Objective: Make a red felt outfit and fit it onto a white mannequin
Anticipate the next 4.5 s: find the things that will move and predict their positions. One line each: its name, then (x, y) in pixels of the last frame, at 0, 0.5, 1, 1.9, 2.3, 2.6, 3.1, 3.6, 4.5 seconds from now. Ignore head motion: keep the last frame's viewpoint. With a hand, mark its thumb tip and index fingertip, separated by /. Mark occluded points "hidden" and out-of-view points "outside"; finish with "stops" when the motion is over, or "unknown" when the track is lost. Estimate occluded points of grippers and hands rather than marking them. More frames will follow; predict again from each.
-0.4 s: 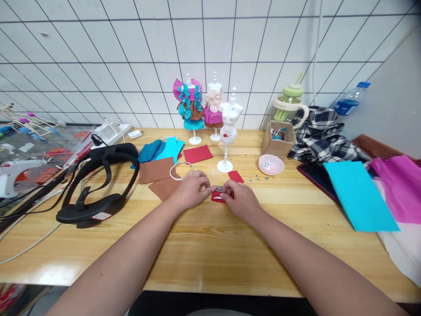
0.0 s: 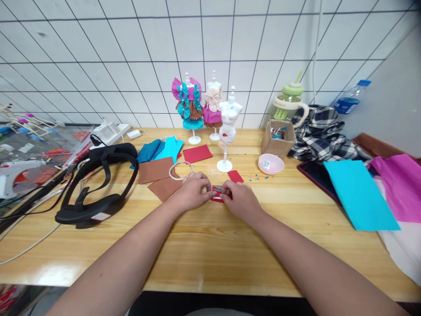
thin white tape roll: (181, 170) (181, 170) (181, 170) (184, 168) (201, 159) (228, 178) (226, 180) (223, 181) (209, 172)
left hand: (217, 193)/(209, 193) (216, 197)/(210, 195) (215, 198)/(211, 194) (180, 175)/(180, 176) (197, 174)/(198, 174) (226, 200)/(233, 195) (221, 198)/(232, 195) (222, 198)/(227, 194) (210, 182)/(212, 183)
right hand: (224, 195)/(224, 195) (224, 196)/(224, 194) (227, 197)/(229, 193) (238, 189)/(232, 189) (232, 192)/(233, 172) (228, 195)/(233, 177) (227, 198)/(234, 180) (229, 195)/(238, 182) (231, 193)/(230, 172)

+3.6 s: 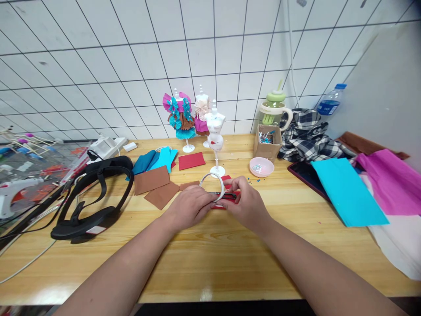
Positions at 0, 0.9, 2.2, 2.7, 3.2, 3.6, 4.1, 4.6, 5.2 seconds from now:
thin white tape roll: (212, 187) (200, 180) (176, 179) stops
left hand: (213, 204)/(219, 200) (201, 189)/(204, 189) (217, 204)/(220, 204) (218, 207)/(223, 205) (217, 206)/(229, 203) (216, 207)/(228, 206) (215, 207)/(227, 207) (215, 207)/(228, 206) (215, 208)/(224, 208)
right hand: (219, 200)/(227, 188) (220, 198)/(218, 178) (235, 201)/(240, 208) (233, 202)/(238, 208) (235, 200)/(237, 206) (236, 201)/(237, 206) (235, 203)/(239, 205) (236, 203)/(244, 196) (236, 202)/(243, 196)

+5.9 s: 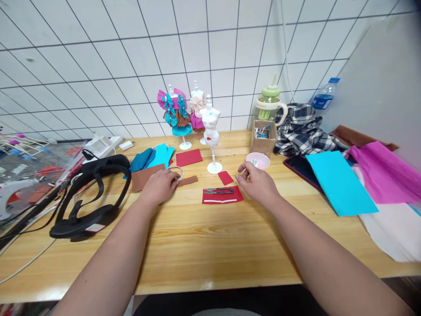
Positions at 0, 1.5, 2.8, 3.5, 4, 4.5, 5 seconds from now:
thin white tape roll: (174, 174) (212, 182) (207, 184) (207, 185) (209, 192) (204, 191) (190, 172)
left hand: (178, 180)/(179, 178) (214, 201)/(220, 196) (216, 198)/(220, 195) (214, 196)/(215, 197) (213, 195)/(217, 193) (210, 192)/(211, 197) (183, 174)/(187, 179)
right hand: (239, 177)/(241, 174) (217, 195)/(217, 184) (219, 193)/(219, 188) (219, 191)/(217, 186) (223, 189)/(222, 192) (220, 192)/(218, 196) (228, 186)/(226, 190)

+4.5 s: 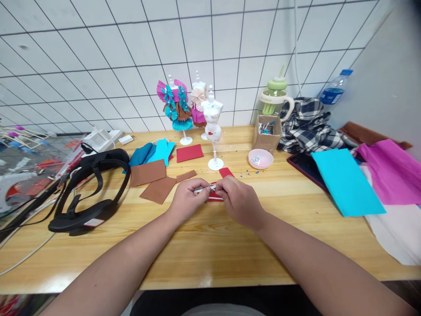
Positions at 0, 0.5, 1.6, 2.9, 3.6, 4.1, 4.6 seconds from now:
thin white tape roll: (205, 188) (190, 168) (173, 168) stops
left hand: (210, 188)/(211, 194) (183, 170)/(186, 175) (232, 220)/(238, 200) (233, 219)/(239, 197) (233, 219)/(238, 197) (233, 219)/(242, 199) (233, 219)/(241, 199)
right hand: (220, 189)/(218, 193) (229, 183)/(227, 188) (242, 195)/(247, 196) (245, 192)/(245, 195) (247, 193)/(246, 192) stops

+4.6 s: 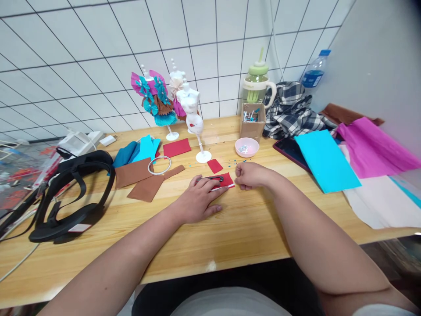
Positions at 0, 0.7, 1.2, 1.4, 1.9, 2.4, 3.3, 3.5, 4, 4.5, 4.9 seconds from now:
red felt sheet with white tape: (221, 182) (218, 189) (204, 183) (204, 181) (203, 181) (197, 186) (196, 185) (196, 187) (197, 188) (199, 190) (199, 192)
black thread snips: (214, 178) (211, 176) (208, 175) (218, 176) (220, 186) (212, 181) (200, 172) (198, 174) (196, 177) stops
left hand: (222, 208)/(229, 188) (216, 195)/(219, 195) (218, 201)/(218, 197) (216, 199)/(216, 196) (206, 191)/(208, 191) (204, 190)/(205, 180) (196, 176)/(197, 175) (197, 176)/(197, 175) (197, 177)/(197, 177) (200, 180)/(199, 179) (200, 180)/(199, 179)
right hand: (235, 184)/(236, 181) (213, 177)/(209, 176) (212, 178)/(214, 174) (223, 176)/(220, 174) (221, 192)/(211, 185) (215, 183)/(210, 183) (205, 177)/(207, 179) (204, 178)/(206, 181) stops

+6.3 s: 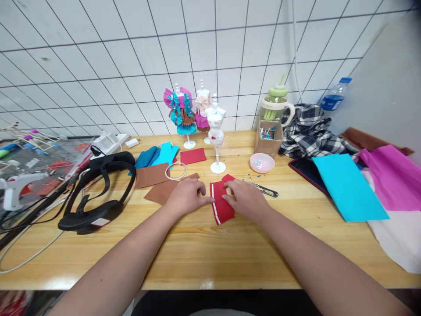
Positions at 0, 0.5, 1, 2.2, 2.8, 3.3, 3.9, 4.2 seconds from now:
red felt sheet with white tape: (222, 203) (222, 184) (220, 193) (218, 201) (217, 195) stops
left hand: (213, 199)/(203, 197) (218, 190)/(216, 187) (219, 192)/(217, 193) (218, 196)/(219, 199) (216, 191)/(218, 195) (215, 192)/(218, 197) stops
right hand: (225, 196)/(225, 190) (228, 186)/(229, 181) (225, 188)/(224, 184) (221, 193)/(222, 195) (219, 190)/(218, 190) (219, 190)/(223, 192) (220, 190)/(219, 189) (219, 191)/(219, 191)

